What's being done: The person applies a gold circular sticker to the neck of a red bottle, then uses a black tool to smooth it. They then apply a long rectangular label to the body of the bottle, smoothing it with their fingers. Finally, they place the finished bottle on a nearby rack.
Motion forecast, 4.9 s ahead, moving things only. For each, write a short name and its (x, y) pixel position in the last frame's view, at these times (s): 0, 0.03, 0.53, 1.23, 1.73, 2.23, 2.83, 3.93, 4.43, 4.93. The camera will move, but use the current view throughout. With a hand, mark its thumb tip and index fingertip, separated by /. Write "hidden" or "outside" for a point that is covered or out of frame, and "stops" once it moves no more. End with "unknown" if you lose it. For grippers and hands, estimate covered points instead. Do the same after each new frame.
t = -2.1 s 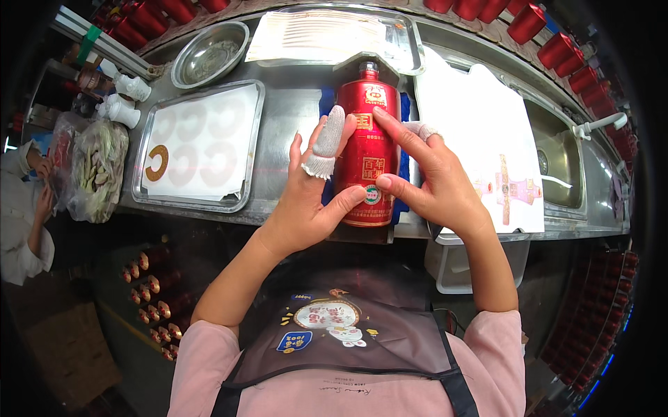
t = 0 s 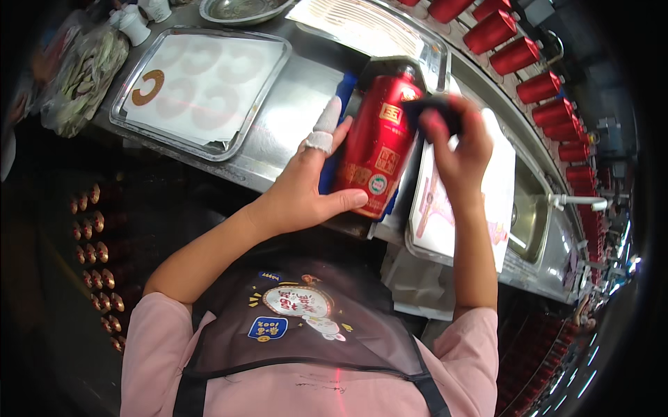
black smoothing scraper: (430, 113) (453, 104) (343, 178) (427, 91) (414, 153) (398, 200) (426, 186) (420, 191) (396, 161) (407, 132)
left hand: (363, 200)/(330, 102) (362, 201)/(330, 103) (302, 201)/(296, 110) (352, 212)/(361, 123) (343, 210)/(351, 116) (338, 208)/(346, 108) (347, 203)/(353, 115) (350, 209)/(340, 152) (341, 218)/(323, 134) (355, 218)/(351, 129)
right hand: (441, 114)/(454, 104) (444, 111)/(456, 101) (348, 215)/(337, 204) (417, 106)/(432, 92) (404, 166)/(412, 156) (393, 201)/(405, 203) (420, 186)/(431, 183) (397, 198)/(406, 194) (400, 157)/(401, 151) (404, 136)/(416, 125)

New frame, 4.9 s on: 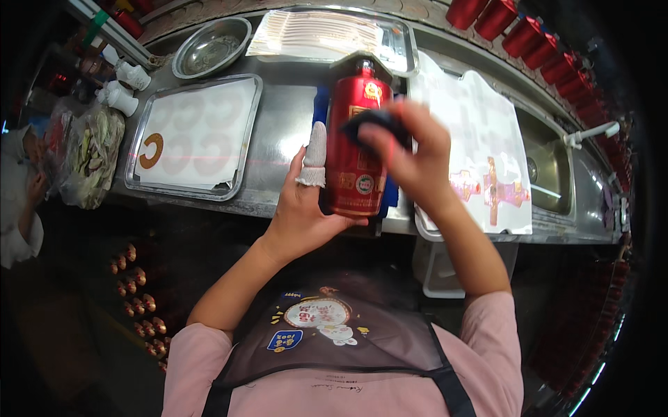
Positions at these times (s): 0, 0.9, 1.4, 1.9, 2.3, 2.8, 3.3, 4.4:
black smoothing scraper: (374, 127) (391, 242) (388, 247) (384, 247) (391, 245) (370, 172) (388, 89) (414, 183)
left hand: (361, 220)/(330, 139) (336, 183)/(331, 132) (337, 188)/(327, 132) (336, 198)/(323, 134) (331, 181)/(323, 133) (334, 196)/(324, 147) (339, 192)/(339, 143) (370, 170)/(356, 113)
right hand: (374, 132)/(380, 117) (371, 206)/(392, 187) (370, 205)/(392, 184) (382, 198)/(392, 182) (382, 200)/(392, 185) (377, 167)/(385, 148) (376, 93)/(378, 74) (413, 174)/(423, 164)

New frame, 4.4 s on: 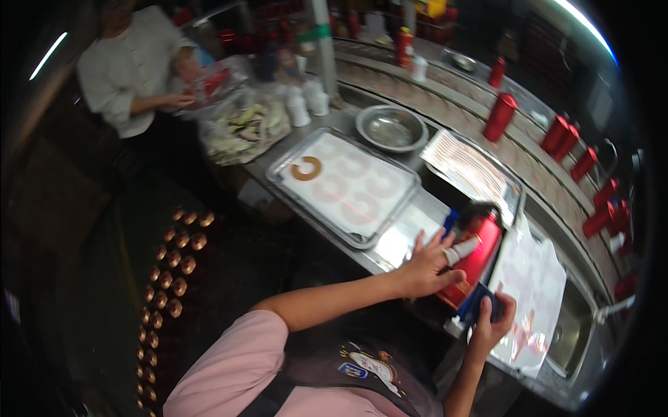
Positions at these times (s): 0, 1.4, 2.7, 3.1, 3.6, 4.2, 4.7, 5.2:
red bottle with gold labels: (470, 259) (314, 289) (178, 311) hidden hidden hidden hidden hidden
black smoothing scraper: (480, 304) hidden (427, 311) (488, 335) hidden hidden (486, 326) (477, 345)
plain red bottle: hidden hidden (382, 62) (382, 62) (409, 74) (441, 96) (438, 134) (486, 131)
left hand: (464, 281)/(471, 240) (291, 263)/(287, 257) (170, 303)/(170, 304) (340, 182)/(341, 174) (425, 71)/(404, 44) (453, 85)/(432, 62) (459, 104)/(439, 76) (508, 122)/(495, 100)
right hand: (483, 298)/(492, 294) (408, 313)/(395, 261) (418, 300)/(413, 270) (492, 316)/(486, 299) (493, 314)/(495, 305) (502, 312)/(502, 303) (489, 297)/(488, 289) (487, 317)/(487, 310)

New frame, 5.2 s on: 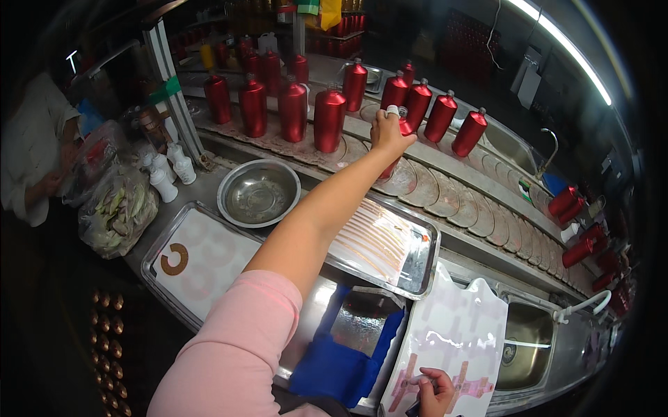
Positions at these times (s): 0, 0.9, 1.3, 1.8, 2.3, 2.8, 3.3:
plain red bottle: (394, 146) (523, 213) stops
plain red bottle: (293, 112) (349, 127) (469, 182) stops
plain red bottle: (254, 107) (254, 107) (326, 125) (357, 134) stops
plain red bottle: (217, 99) (217, 99) (217, 99) (217, 99) (330, 125) (325, 129) (252, 239)
left hand: (414, 136)/(394, 112) (360, 96)/(346, 97) (340, 93)/(321, 90) (365, 92)/(346, 79) (337, 92)/(324, 93) (292, 99)/(301, 102) (201, 215)/(225, 214)
right hand: (421, 376)/(421, 367) (425, 371)/(424, 363) (425, 369)/(425, 360) (426, 371)/(426, 363) (426, 372)/(427, 364) (423, 378)/(424, 370) (335, 365)/(355, 328)

